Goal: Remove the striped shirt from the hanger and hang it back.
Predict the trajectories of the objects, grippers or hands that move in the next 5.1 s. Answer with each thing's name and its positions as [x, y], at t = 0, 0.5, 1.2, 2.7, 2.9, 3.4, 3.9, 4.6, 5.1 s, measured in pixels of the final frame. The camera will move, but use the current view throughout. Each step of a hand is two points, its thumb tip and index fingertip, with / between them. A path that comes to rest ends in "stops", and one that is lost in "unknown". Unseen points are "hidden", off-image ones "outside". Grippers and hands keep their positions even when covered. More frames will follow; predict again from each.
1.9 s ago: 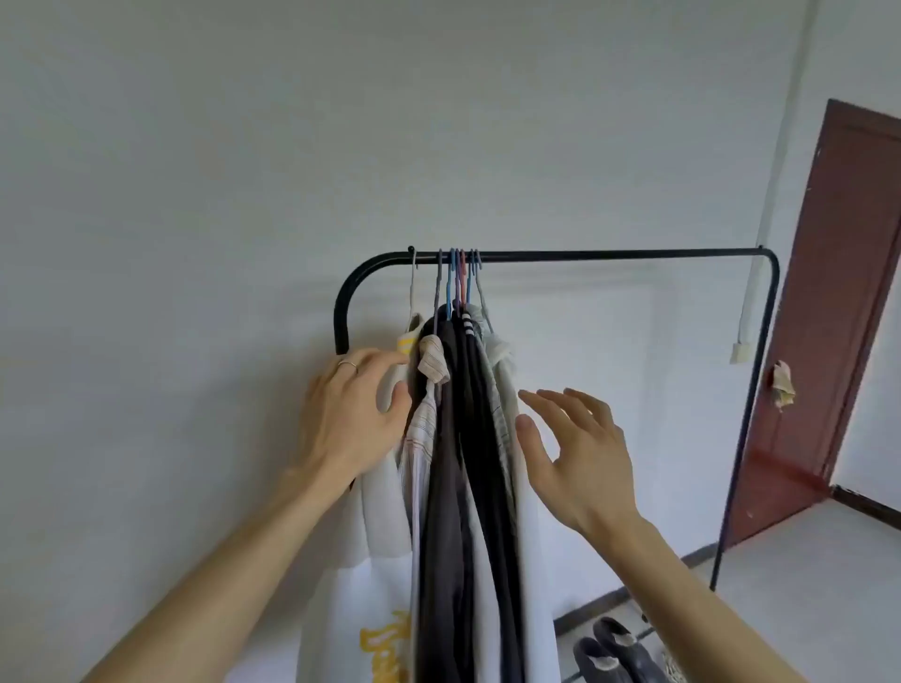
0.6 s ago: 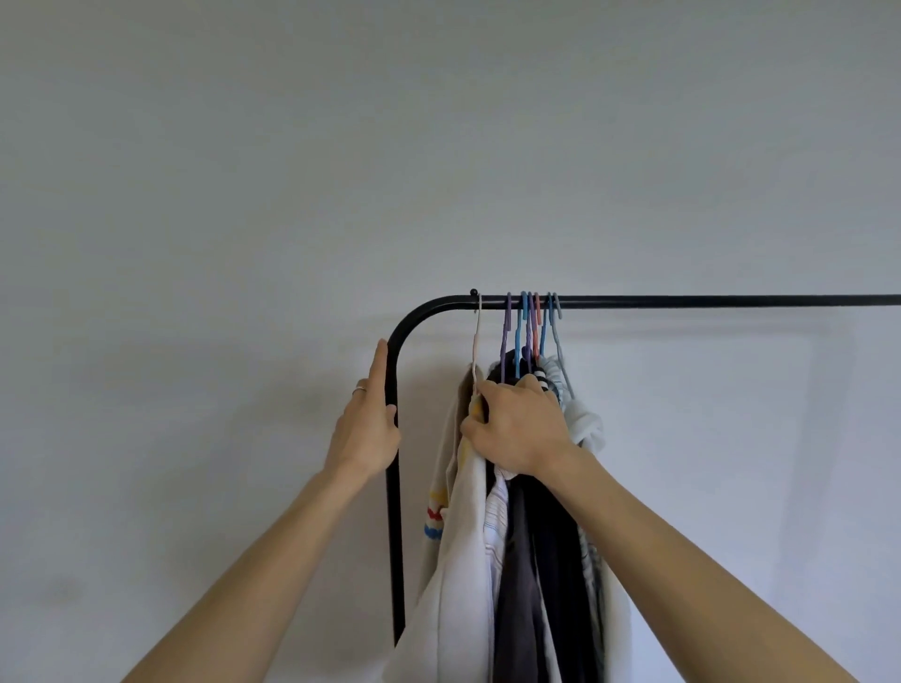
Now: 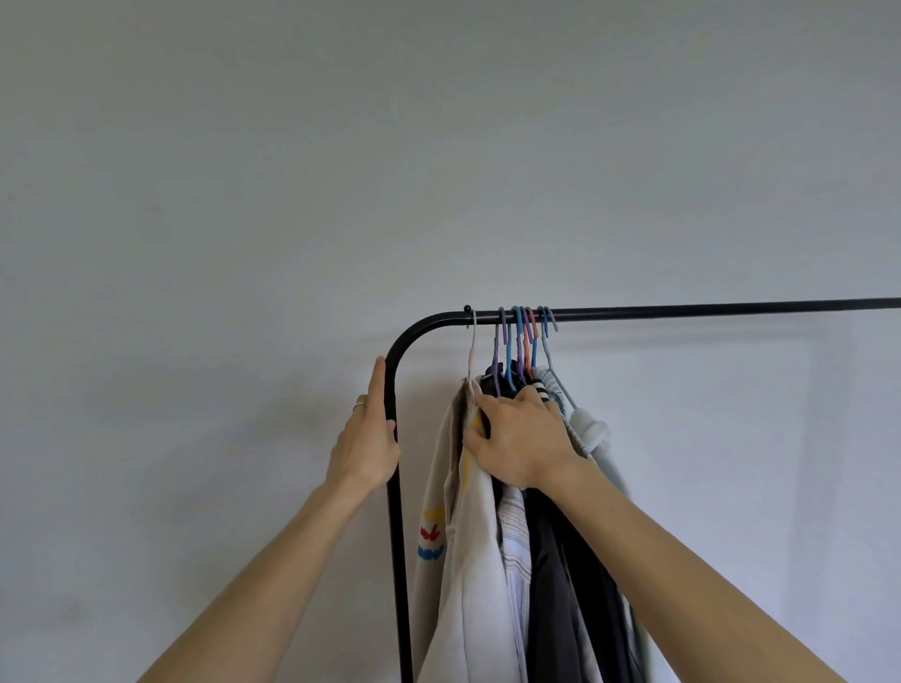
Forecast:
striped shirt on purple hanger: [514, 542] [513, 552] [532, 558] [552, 593] [571, 628] outside outside outside outside
white sweatshirt with colorful lettering: [462, 556] [453, 557] [498, 577] [600, 586] [631, 618] hidden hidden hidden hidden
left hand: [388, 421]/[374, 352] [487, 438]/[466, 382] [493, 461]/[499, 411] [498, 457]/[493, 417] [498, 462]/[489, 412] [529, 569]/[494, 469] outside outside unknown
right hand: [470, 427]/[483, 427] [512, 447]/[517, 417] [518, 451]/[534, 435] [569, 486]/[569, 507] [599, 536]/[607, 557] outside outside unknown

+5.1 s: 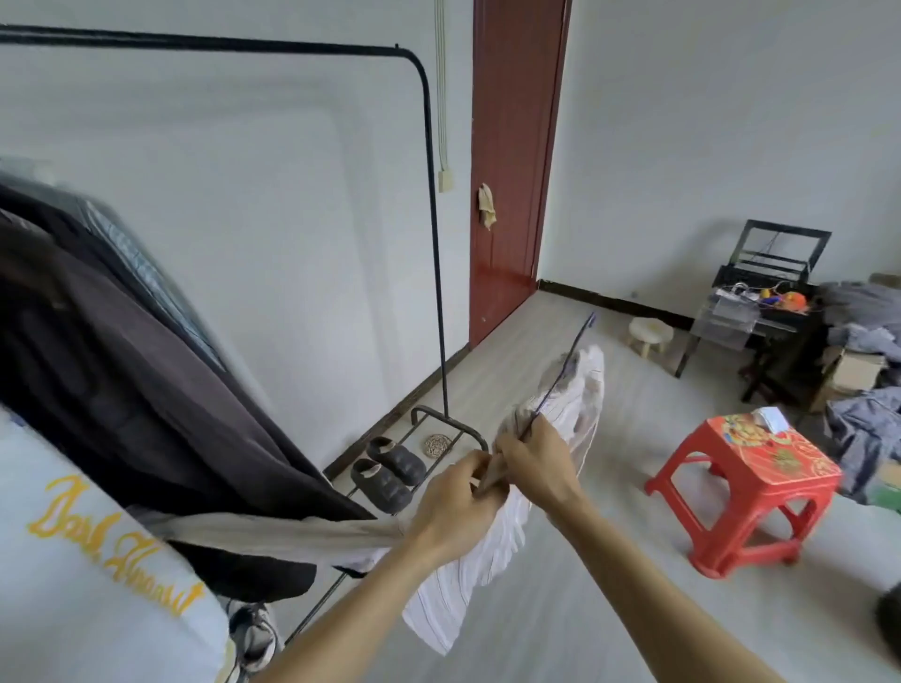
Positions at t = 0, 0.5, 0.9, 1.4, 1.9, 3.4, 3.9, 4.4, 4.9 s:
striped shirt on purple hanger: [507, 500] [546, 517] [485, 511] [453, 528] [413, 537] outside outside outside outside
white sweatshirt with colorful lettering: [92, 563] [92, 563] [92, 563] [92, 563] [92, 563] hidden outside outside outside
left hand: [506, 471]/[506, 470] [425, 403]/[416, 339] [400, 406]/[401, 414] [377, 421]/[380, 425] [280, 478]/[281, 485] outside outside outside outside
right hand: [503, 438]/[505, 461] [573, 440]/[556, 443] [574, 432]/[577, 413] [500, 412]/[496, 412] [386, 477]/[398, 485] outside outside outside outside

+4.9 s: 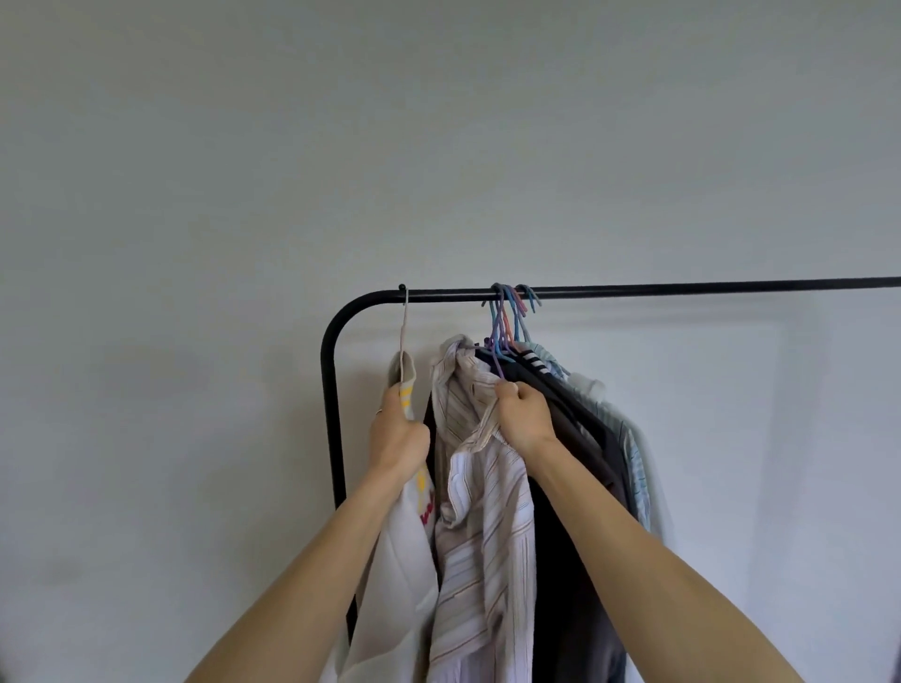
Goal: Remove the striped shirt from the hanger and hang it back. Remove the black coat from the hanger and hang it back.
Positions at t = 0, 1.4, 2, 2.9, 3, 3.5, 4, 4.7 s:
striped shirt on purple hanger: [481, 521] [506, 527] [486, 536] [494, 525] [489, 525] [477, 526] [499, 525] [509, 509]
black coat on blue hanger: [567, 535] [567, 535] [567, 535] [567, 535] [567, 535] [567, 535] [567, 535] [581, 500]
white sweatshirt with colorful lettering: [398, 542] [419, 551] [401, 556] [425, 550] [419, 550] [400, 553] [422, 544] [482, 482]
left hand: [405, 431]/[405, 380] [407, 435]/[402, 386] [403, 431]/[394, 386] [410, 436]/[406, 387] [409, 436]/[404, 386] [400, 436]/[389, 386] [419, 429]/[397, 384] [497, 450]/[491, 394]
right hand: [503, 384]/[506, 405] [495, 420]/[500, 420] [481, 433]/[472, 428] [491, 443]/[483, 425] [484, 444]/[480, 426] [465, 441]/[467, 427] [470, 422]/[492, 400] [586, 428]/[597, 432]

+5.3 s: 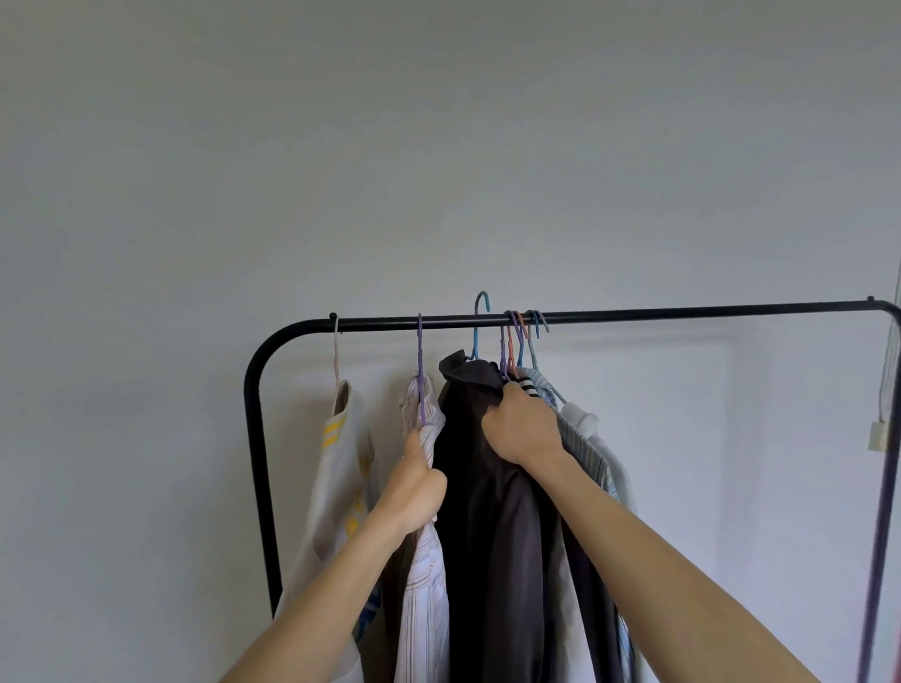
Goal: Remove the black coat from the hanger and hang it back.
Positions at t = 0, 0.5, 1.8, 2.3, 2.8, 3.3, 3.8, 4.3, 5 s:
striped shirt on purple hanger: [422, 549] [438, 584] outside stops
black coat on blue hanger: [493, 528] [507, 643] hidden hidden outside hidden hidden outside outside
left hand: [429, 479]/[426, 426] [442, 497]/[417, 420] outside unknown
right hand: [497, 409]/[503, 410] [524, 589]/[522, 581] unknown

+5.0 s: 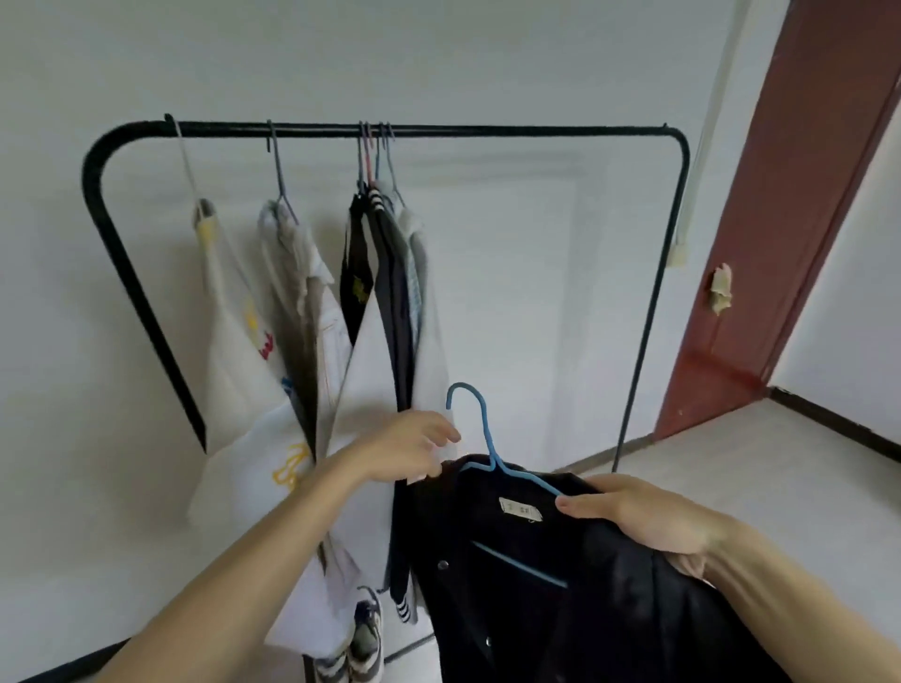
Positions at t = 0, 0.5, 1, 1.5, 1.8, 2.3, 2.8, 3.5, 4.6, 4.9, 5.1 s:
striped shirt on purple hanger: [310, 331] [297, 381] [276, 340] [291, 339] [308, 351] [308, 340] [258, 330] [298, 305] stops
black coat on blue hanger: [563, 584] [478, 503] [385, 385] [366, 386] [374, 381] [366, 349] [312, 330] [315, 328] [327, 314] [346, 320] [349, 318]
black jacket with white sleeves: [363, 408] [363, 408] [363, 408] [363, 408] [363, 408] [363, 408] [363, 408] [363, 408] [391, 285] [417, 292] [418, 290]
left hand: [437, 469]/[461, 439] [316, 324]/[319, 300] [281, 309]/[295, 284] [291, 288]/[298, 266] [292, 287]/[300, 267] [310, 273]/[310, 267] [270, 288]/[271, 289] [295, 204]/[283, 207] [318, 241]/[309, 248] [334, 243]/[333, 245] [337, 239]/[335, 229]
right hand: [560, 509]/[549, 520] [446, 367]/[441, 382] [384, 202]/[341, 190] [406, 246]/[388, 244] [406, 254]/[395, 258] [324, 224]/[329, 228] [298, 189]/[300, 197] [306, 210]/[286, 232] [383, 218]/[389, 221] [400, 235]/[413, 230] [418, 240]/[416, 242]

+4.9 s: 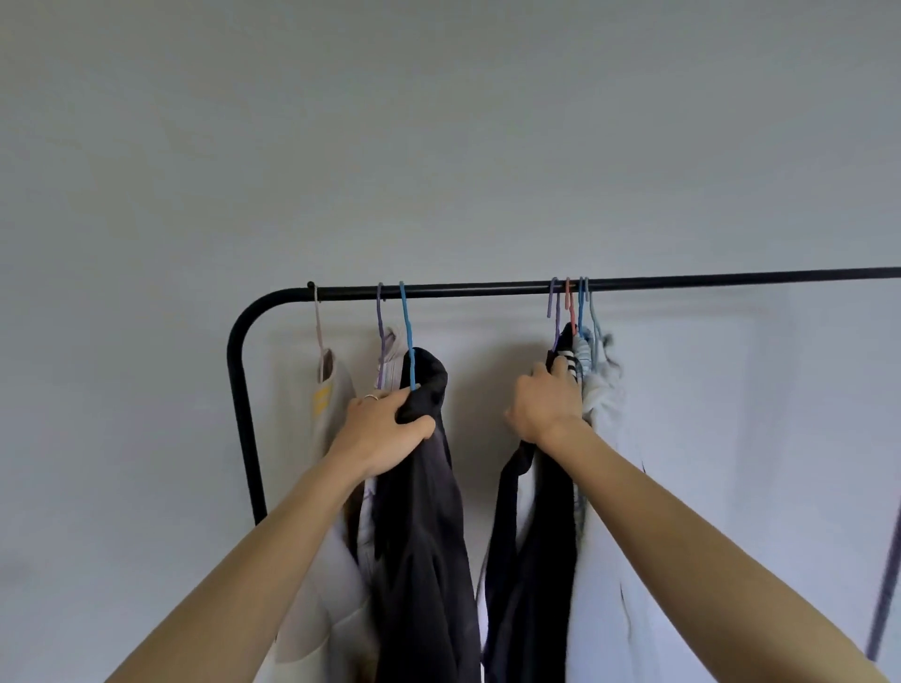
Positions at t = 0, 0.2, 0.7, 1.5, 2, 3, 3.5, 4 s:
striped shirt on purple hanger: [370, 500] [370, 500] [362, 516] [377, 525] [410, 521] [398, 518] [410, 530] [420, 497]
black coat on blue hanger: [425, 528] [430, 523] [419, 529] [477, 524] [499, 518] [490, 522] [511, 529] [493, 514]
black jacket with white sleeves: [521, 514] [519, 517] [554, 529] stops
left hand: [426, 423]/[426, 421] [430, 417]/[433, 399] [381, 442]/[382, 387] [376, 441]/[394, 385] [400, 441]/[408, 383] [404, 441]/[406, 376] [412, 444]/[412, 382] [479, 405]/[465, 354]
right hand: [511, 403]/[528, 396] [532, 414]/[530, 412] [394, 422]/[405, 419] [494, 403]/[484, 401] [497, 407]/[488, 405] [501, 416]/[488, 408] [495, 436]/[506, 405] [534, 383]/[543, 368]

